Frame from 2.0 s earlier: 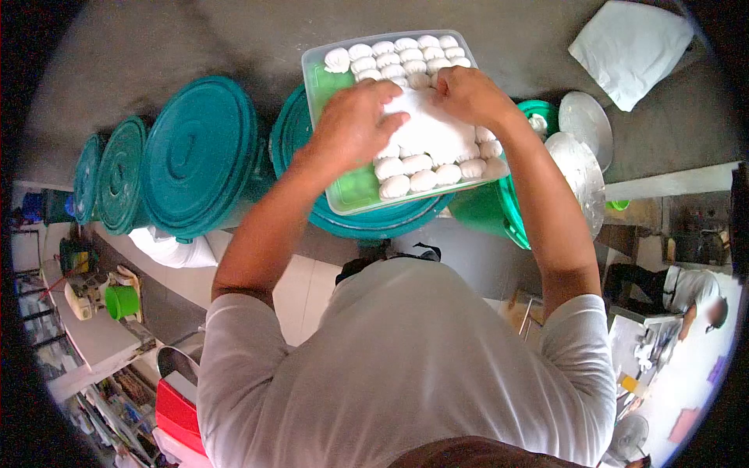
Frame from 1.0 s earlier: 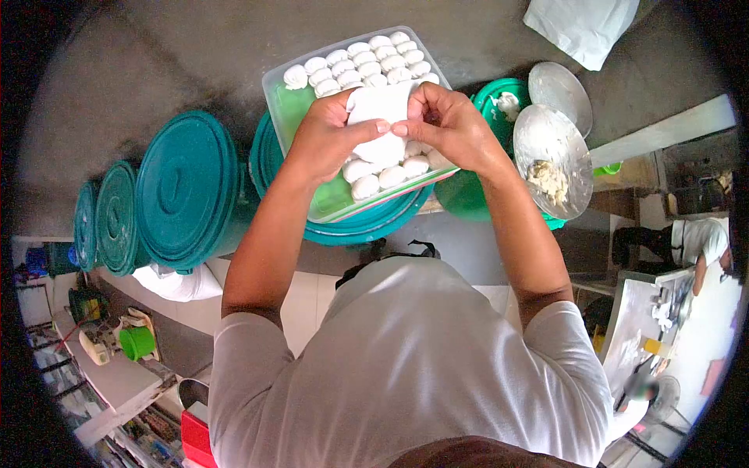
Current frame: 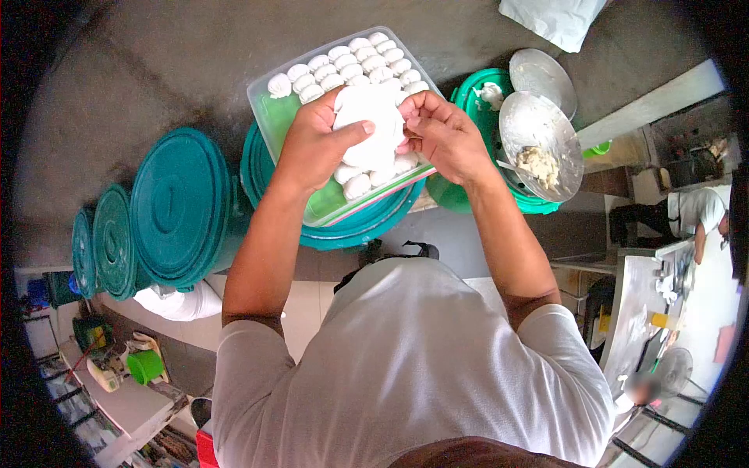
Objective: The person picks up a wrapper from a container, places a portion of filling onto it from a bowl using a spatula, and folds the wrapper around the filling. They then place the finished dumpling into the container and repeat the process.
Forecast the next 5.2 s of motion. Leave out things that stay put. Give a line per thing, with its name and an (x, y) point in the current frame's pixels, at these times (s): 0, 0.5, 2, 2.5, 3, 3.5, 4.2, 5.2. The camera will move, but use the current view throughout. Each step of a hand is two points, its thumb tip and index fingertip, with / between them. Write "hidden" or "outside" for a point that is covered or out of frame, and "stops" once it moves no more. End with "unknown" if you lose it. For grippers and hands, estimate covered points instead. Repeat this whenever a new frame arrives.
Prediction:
stack of white dough wrappers: (370, 124) (373, 127) (348, 96) (340, 101) stops
white dumpling wrapper: hidden hidden (485, 125) (508, 150) (563, 197) (572, 223) (568, 212) (565, 213)
thin metal spatula: (510, 167) (510, 167) hidden hidden hidden (552, 169) (558, 180) (546, 188)
left hand: (374, 120)/(377, 94) (376, 133)/(381, 99) (347, 90)/(352, 67) (508, 133)/(509, 117) (566, 191)/(569, 166) (539, 168)/(543, 165) (542, 173)/(543, 173) (528, 178)/(527, 175)
right hand: (402, 119)/(404, 108) (393, 129)/(400, 118) (507, 119)/(500, 108) (547, 151)/(536, 140) (576, 186)/(553, 172) (589, 213)/(575, 209) (584, 202)/(571, 197) (581, 204)/(568, 198)

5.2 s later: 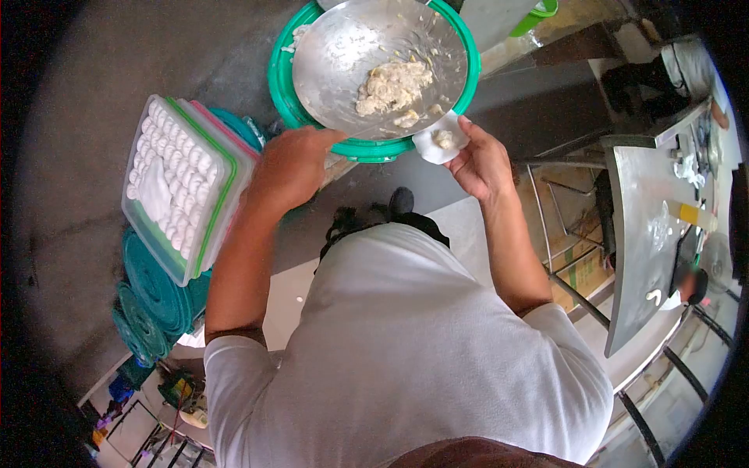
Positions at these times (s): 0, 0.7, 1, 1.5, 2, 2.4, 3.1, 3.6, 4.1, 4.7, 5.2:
white dumpling wrapper: (441, 139) (444, 138) (446, 137) (449, 131) (457, 125) (456, 132) (451, 138) (388, 127) (257, 208) (181, 280) (163, 312)
thin metal spatula: (365, 133) (389, 94) (383, 118) (385, 110) (432, 136) (434, 141) (426, 150) (305, 131) stops
left hand: (324, 141)/(335, 130) (343, 126)/(358, 108) (345, 131)/(360, 115) (345, 134)/(355, 121) (385, 164)/(399, 146) (379, 156)/(398, 140) (369, 169)/(386, 154) (376, 121)/(390, 115) (284, 237)/(272, 187) (187, 281)/(177, 261) (172, 318)/(154, 293)
right hand: (464, 115)/(442, 114) (466, 114)/(443, 114) (472, 114)/(450, 113) (471, 107)/(451, 105) (479, 103)/(456, 101) (485, 111)/(459, 110) (476, 114)/(451, 115) (401, 117)/(386, 103) (282, 230)/(257, 164) (195, 276)/(182, 268) (167, 310)/(159, 302)

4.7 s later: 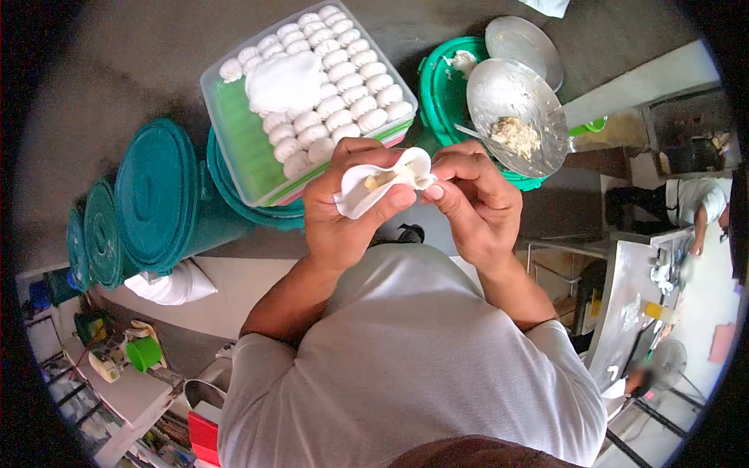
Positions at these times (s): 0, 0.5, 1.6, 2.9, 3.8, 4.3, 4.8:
white dumpling wrapper: (383, 183) (278, 215) (249, 205) (353, 122) (231, 153) (229, 127) (173, 108)
left hand: (402, 187)/(392, 159) (320, 227)/(301, 178) (276, 217)/(257, 181) (348, 134)/(335, 114) (220, 142)/(253, 130) (231, 133)/(237, 105) (183, 108)/(175, 95)
right hand: (425, 187)/(429, 168) (321, 210)/(317, 192) (272, 211)/(265, 192) (368, 123)/(366, 106) (246, 157)/(234, 134) (247, 111)/(261, 120) (237, 71)/(240, 62)

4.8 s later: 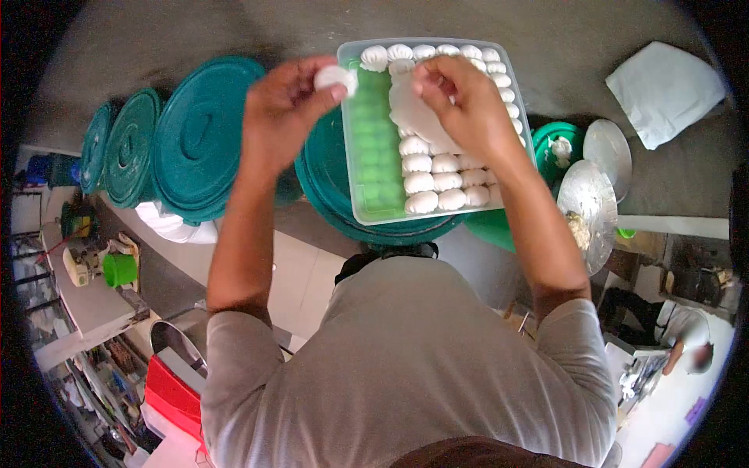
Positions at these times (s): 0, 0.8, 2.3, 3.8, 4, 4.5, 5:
stack of white dough wrappers: (414, 111) (414, 111) (437, 111) (433, 110) (436, 111) (432, 109) (444, 106)
white dumpling wrapper: (336, 81) (357, 58) stops
left hand: (342, 86)/(333, 62) (355, 61)/(357, 41) (407, 88)/(395, 83) (394, 80)/(389, 64) (398, 91)/(388, 84) (404, 81)/(391, 77) (438, 93)/(444, 72)
right hand: (419, 83)/(422, 72) (387, 55)/(377, 43) (448, 194)/(440, 180) (464, 86)/(460, 79) (467, 88)/(462, 81) (467, 86)/(463, 73) (470, 101)/(454, 82)

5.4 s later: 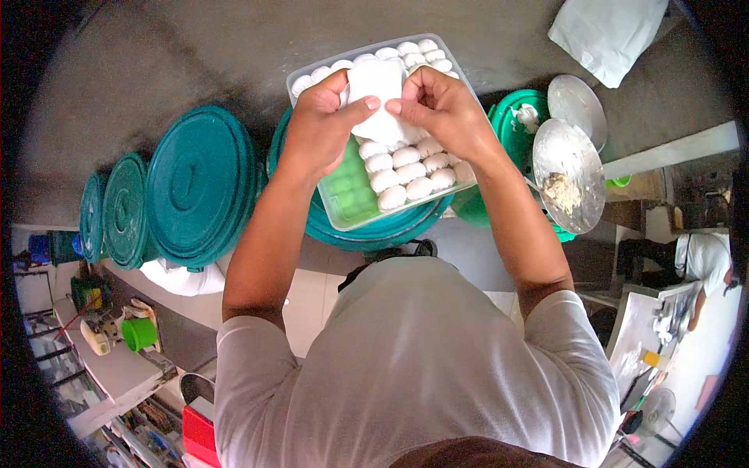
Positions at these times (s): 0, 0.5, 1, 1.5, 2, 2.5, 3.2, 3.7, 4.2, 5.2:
stack of white dough wrappers: (377, 98) (384, 107) (379, 108) (367, 90) (429, 129) stops
white dumpling wrapper: hidden hidden hidden (491, 130) (603, 236) (584, 253) (583, 245) (583, 242) (585, 248) (585, 242)
thin metal spatula: (534, 186) (534, 186) (534, 186) (559, 198) (576, 206) (580, 202) (579, 219) (570, 213) (599, 239) (592, 247)
left hand: (379, 98)/(383, 78) (379, 106)/(383, 84) (376, 107)/(386, 80) (364, 82)/(371, 55) (555, 204)/(565, 192) (560, 197)/(564, 193) (560, 215)/(561, 212) (551, 207)/(554, 198) (577, 236)/(585, 231) (568, 244)/(573, 241)
right hand: (392, 103)/(410, 103) (398, 111)/(413, 118) (411, 113)/(402, 103) (515, 116)/(496, 108) (622, 233)/(611, 223) (603, 249)/(590, 242) (599, 239)/(588, 232) (599, 238)/(588, 230) (602, 244)/(591, 235) (602, 237)/(590, 228)

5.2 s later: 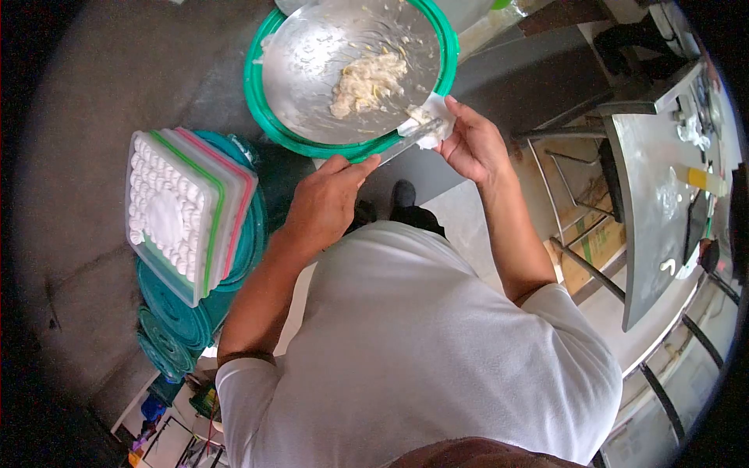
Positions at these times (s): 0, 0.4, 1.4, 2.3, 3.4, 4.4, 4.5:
white dumpling wrapper: (427, 122) (425, 125) (431, 130) (336, 156) (275, 295) (204, 359) (201, 355)
thin metal spatula: (407, 142) (387, 135) (382, 141) (288, 149) stops
left hand: (353, 176)/(370, 157) (345, 171)/(358, 149) (327, 171)/(356, 149) (367, 201)/(349, 141) (311, 297)/(276, 269) (221, 365)/(199, 350) (218, 366)/(198, 350)
right hand: (453, 95)/(426, 95) (451, 99)/(424, 99) (454, 108)/(431, 107) (367, 195)/(358, 117) (309, 290)/(303, 278) (210, 366)/(199, 362) (213, 365)/(202, 361)

